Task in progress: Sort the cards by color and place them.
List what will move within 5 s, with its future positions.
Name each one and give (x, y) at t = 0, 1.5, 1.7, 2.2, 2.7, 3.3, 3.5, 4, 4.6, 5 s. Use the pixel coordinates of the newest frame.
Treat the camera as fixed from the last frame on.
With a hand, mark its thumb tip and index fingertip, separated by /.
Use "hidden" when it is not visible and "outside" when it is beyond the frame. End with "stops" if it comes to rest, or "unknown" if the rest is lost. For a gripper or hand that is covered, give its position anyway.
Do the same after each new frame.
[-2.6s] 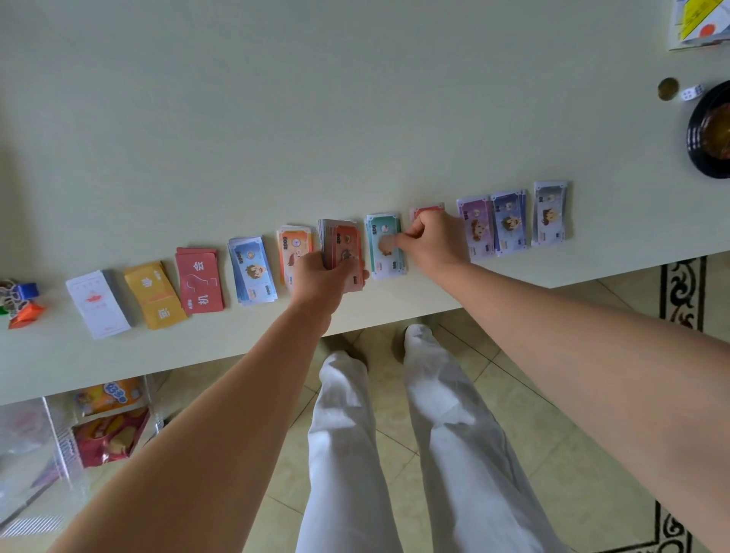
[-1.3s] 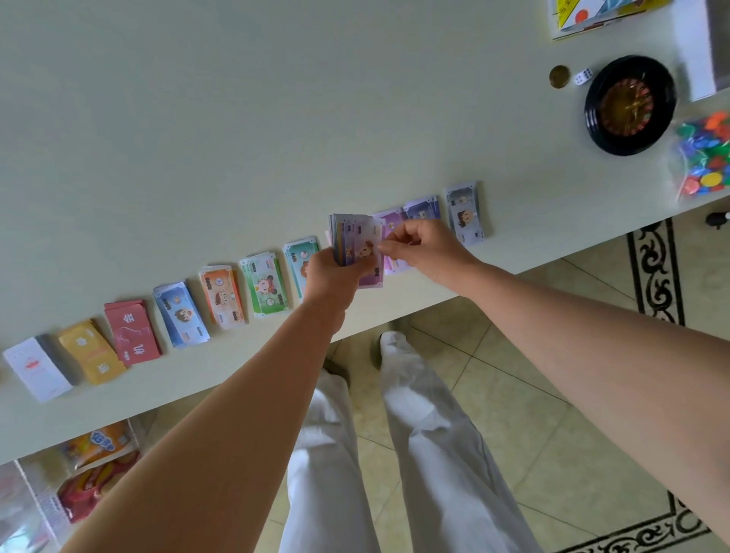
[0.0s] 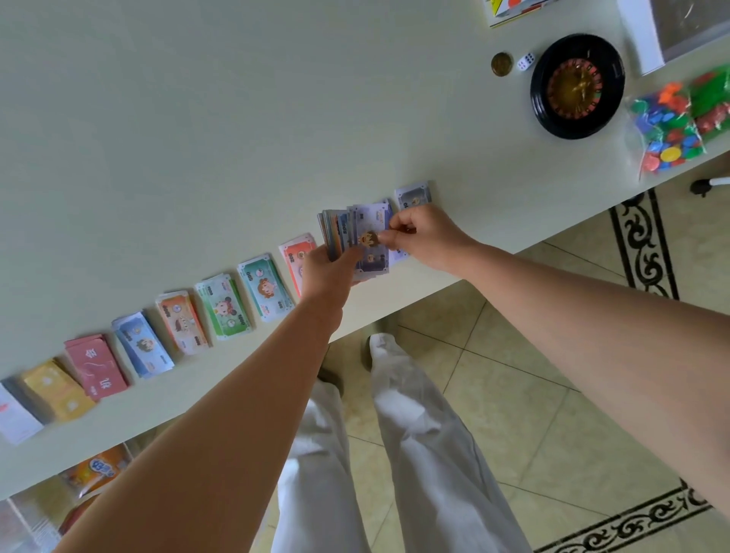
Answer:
stack of mixed play money: (339, 238) (372, 225) (357, 230) (225, 284) (84, 384) (83, 380) (101, 368) (123, 359) (173, 332) (167, 332)
indigo play banknote: (370, 238) hidden (387, 229) stops
blue play banknote: hidden (385, 226) (376, 230) (253, 286) (139, 344) (142, 344) (137, 339) stops
orange play banknote: hidden (363, 218) (351, 224) (216, 277) (85, 384) (86, 379) (118, 365) (189, 320) (180, 318) (180, 318)
green play banknote: hidden hidden hidden hidden hidden hidden hidden (130, 356) (196, 327) (223, 305)
left hand: (361, 249)/(357, 244) (385, 230)/(384, 226) (377, 235)/(370, 230) (229, 282)/(244, 276) (92, 384)/(107, 369) (93, 377)/(98, 371) (119, 362)/(122, 361) (133, 356)/(134, 360) (187, 332)/(187, 330) (178, 329)/(168, 341)
right hand: (379, 235)/(388, 246) (431, 207)/(446, 216) (389, 205)/(402, 221) (261, 273)/(263, 276) (148, 335)/(147, 327) (127, 332)/(139, 325) (125, 355)/(141, 351) (189, 311)/(207, 314) (204, 317)/(218, 316) (233, 290)/(245, 299)

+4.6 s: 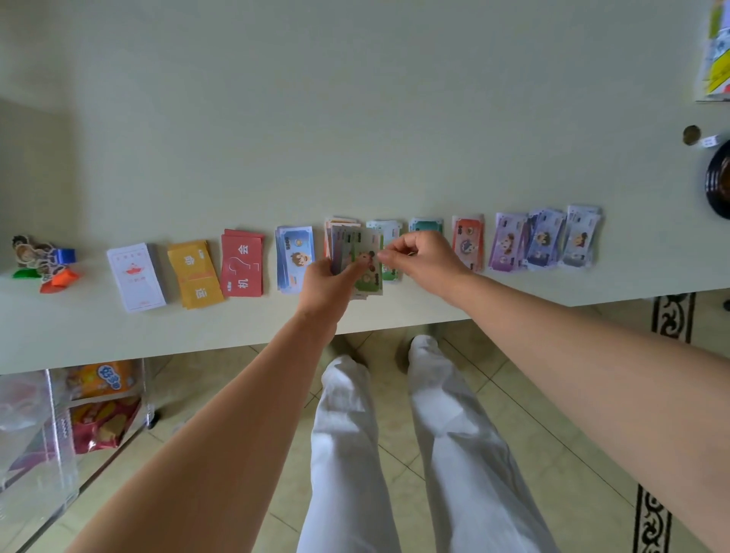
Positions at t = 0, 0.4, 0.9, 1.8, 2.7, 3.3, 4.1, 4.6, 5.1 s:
stack of mixed play money: (348, 257) (340, 254) (386, 247) (441, 245) (453, 241) (484, 234) (520, 229) (537, 223) (566, 228)
green play banknote: (363, 260) (377, 250) stops
teal play banknote: hidden (344, 254) (406, 254) hidden (426, 240) stops
red play banknote: hidden hidden (388, 240) (448, 250) (475, 249) stops
purple play banknote: hidden hidden hidden hidden (458, 246) (507, 244) stops
indigo play banknote: hidden hidden hidden hidden hidden (482, 237) (548, 241) stops
gray play banknote: hidden hidden hidden hidden hidden hidden (521, 234) (548, 235) (576, 240)
left hand: (362, 261)/(362, 259) (345, 256)/(344, 263) (401, 251)/(399, 246) (460, 252)/(455, 247) (462, 248)/(465, 247) (486, 240)/(497, 245) (523, 234)/(526, 237) (557, 236)/(548, 230) (564, 239)/(579, 241)
right hand: (376, 253)/(381, 258) (395, 240)/(403, 252) (418, 250)/(420, 254) (469, 244)/(466, 250) (480, 235)/(497, 254) (516, 236)/(524, 250) (559, 232)/(565, 245) (569, 226)/(573, 237) (598, 234)/(597, 243)

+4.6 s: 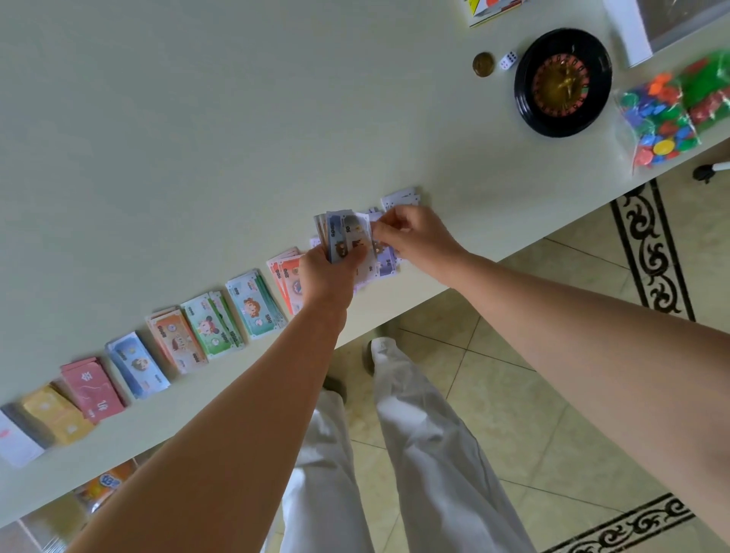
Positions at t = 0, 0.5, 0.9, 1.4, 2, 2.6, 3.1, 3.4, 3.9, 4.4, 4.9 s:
stack of mixed play money: (336, 242) (367, 234) (352, 241) (233, 296) (75, 400) (79, 397) (117, 377) (134, 369) (153, 354) (162, 349) (190, 337)
gray play banknote: (358, 245) (405, 230) stops
blue play banknote: hidden (372, 234) (360, 242) (259, 295) (142, 365) (134, 361) stops
orange play banknote: hidden hidden hidden (224, 293) (77, 399) (91, 393) (177, 345) (175, 340) stops
green play banknote: hidden hidden hidden hidden hidden hidden (111, 380) (133, 371) (201, 336) (205, 325) (205, 325)
teal play banknote: hidden hidden hidden hidden hidden hidden hidden hidden (160, 351) (175, 344) (251, 309)
left hand: (363, 245)/(353, 243) (375, 244)/(382, 244) (366, 244)/(365, 245) (264, 294)/(256, 301) (95, 400)/(89, 401) (103, 389)/(89, 385) (132, 377)/(125, 383) (147, 367)/(144, 363) (165, 361)/(173, 354) (178, 349)/(173, 342) (198, 339)/(203, 331)
right hand: (373, 229)/(380, 239) (420, 217)/(425, 226) (390, 215)/(402, 221) (271, 286)/(276, 282) (150, 355)/(150, 351) (106, 360)/(127, 358) (179, 339)/(193, 339) (178, 328)/(194, 335) (204, 324)/(219, 326) (192, 312)/(218, 321) (244, 304)/(263, 305)

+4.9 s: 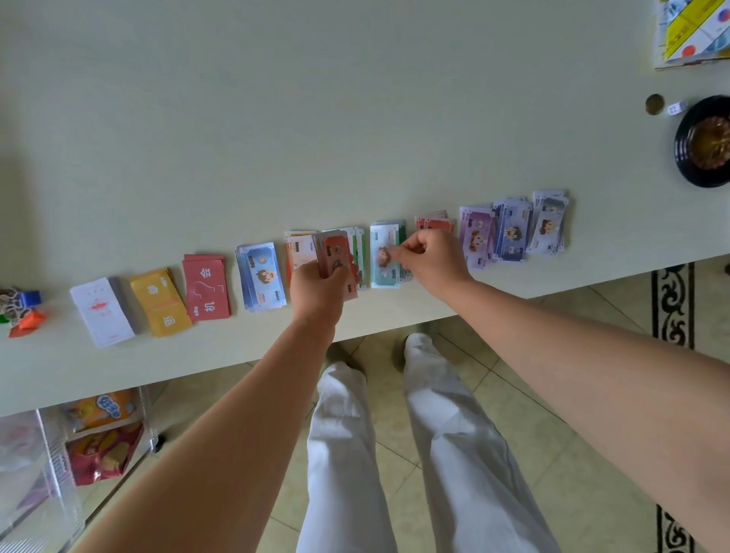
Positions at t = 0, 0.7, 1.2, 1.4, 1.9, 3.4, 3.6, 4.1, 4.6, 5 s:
stack of mixed play money: (334, 262) (382, 249) (397, 250) (414, 243) (437, 236) (469, 223) (472, 225) (493, 221) (517, 219) (501, 227)
red play banknote: (338, 263) (406, 257) (431, 248) (434, 241) stops
purple play banknote: hidden (383, 247) (399, 250) (426, 249) (475, 237) stops
indigo play banknote: hidden hidden hidden hidden (436, 237) (505, 231) (508, 232) stops
gray play banknote: hidden hidden hidden hidden hidden (471, 225) (477, 228) (503, 228) (540, 225) (546, 220)
blue play banknote: hidden hidden hidden hidden hidden hidden hidden (496, 212) (528, 221) (519, 230)
orange play banknote: hidden hidden hidden hidden hidden hidden hidden hidden (510, 206) (501, 217)
left hand: (341, 266)/(349, 260) (400, 255)/(403, 255) (405, 255)/(407, 257) (434, 251)/(430, 248) (439, 243)/(447, 253) (481, 233)/(475, 230) (489, 236)/(469, 227) (514, 235)/(497, 229) (520, 221)/(527, 223) (517, 229)/(521, 231)
right hand: (387, 247)/(399, 255) (419, 245)/(421, 253) (441, 232)/(454, 245) (438, 238)/(440, 248) (482, 231)/(492, 242) (521, 226)/(528, 241) (525, 227)/(534, 240) (529, 215)/(533, 235) (554, 219)/(564, 227) (517, 210)/(516, 214)

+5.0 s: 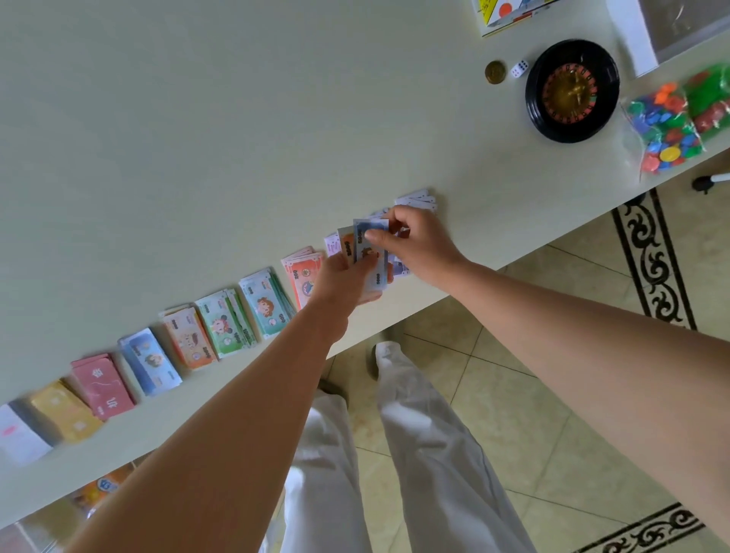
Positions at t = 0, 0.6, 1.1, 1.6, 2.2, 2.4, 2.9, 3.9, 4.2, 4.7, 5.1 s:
stack of mixed play money: (354, 254) (217, 323) (75, 402) (80, 406) (115, 379) (117, 379) (141, 358) (191, 339) (198, 333) (235, 319) (246, 307)
blue play banknote: (371, 253) (243, 320) (155, 364) (156, 358) (147, 360) stops
orange play banknote: (348, 246) (220, 309) (95, 388) (111, 389) (193, 340) (202, 333) (196, 336) (182, 341) stops
green play banknote: hidden hidden hidden (71, 396) (121, 375) (122, 375) (169, 348) (208, 328) (219, 322) stops
teal play banknote: hidden hidden hidden hidden hidden hidden (130, 353) (223, 334) (267, 306) (260, 298) (260, 298)
red play banknote: hidden hidden hidden hidden hidden hidden hidden (173, 346) (181, 341) (239, 328) (299, 290)
purple play banknote: hidden hidden hidden hidden hidden hidden hidden hidden hidden (213, 322) (235, 311)
left hand: (371, 251)/(375, 253) (213, 322)/(235, 320) (67, 394)/(89, 387) (89, 391)/(87, 389) (123, 381)/(130, 372) (125, 380)/(126, 371) (163, 355)/(157, 351) (202, 340)/(208, 327) (203, 333)/(216, 329) (256, 323)/(258, 322) (250, 310)/(261, 308)
right hand: (367, 232)/(375, 232) (240, 301)/(245, 297) (145, 348)/(149, 340) (127, 340)/(143, 334) (173, 329)/(188, 327) (180, 318)/(196, 304) (170, 337)/(193, 336) (222, 316)/(246, 318) (262, 291)/(278, 290) (257, 304)/(267, 306) (306, 264)/(322, 269)

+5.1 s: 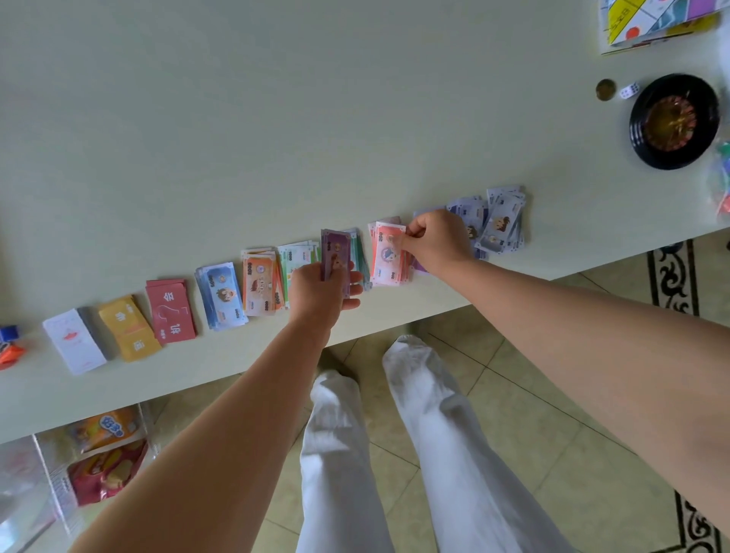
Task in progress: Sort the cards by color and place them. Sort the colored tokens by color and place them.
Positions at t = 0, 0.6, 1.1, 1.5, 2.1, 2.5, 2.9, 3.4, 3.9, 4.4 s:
stack of mixed play money: (336, 259) (376, 243) (402, 237) (427, 219) hidden hidden hidden hidden hidden hidden
purple play banknote: (336, 258) (400, 253) (431, 244) (429, 240) (425, 232) stops
indigo play banknote: hidden (375, 242) (404, 240) (443, 228) (465, 228) (472, 217) stops
gray play banknote: hidden hidden hidden (418, 218) (436, 221) (497, 222) (504, 221) (498, 221) (506, 214) (507, 212)
left hand: (340, 263)/(349, 263) (394, 255)/(394, 252) (412, 243)/(410, 248) (451, 229)/(447, 234) (444, 221)/(452, 227) (484, 225)/(478, 212) (503, 238)/(502, 215) (484, 237)/(487, 209) (490, 239)/(491, 227) (631, 209)/(629, 202)
right hand: (394, 232)/(405, 241) (408, 235)/(421, 244) (438, 219)/(455, 218) (469, 201)/(473, 223) (478, 203)/(491, 217) (509, 208)/(528, 217) (519, 203)/(534, 191) (513, 220)/(514, 198) (530, 197)/(532, 186) (673, 192)/(674, 184)

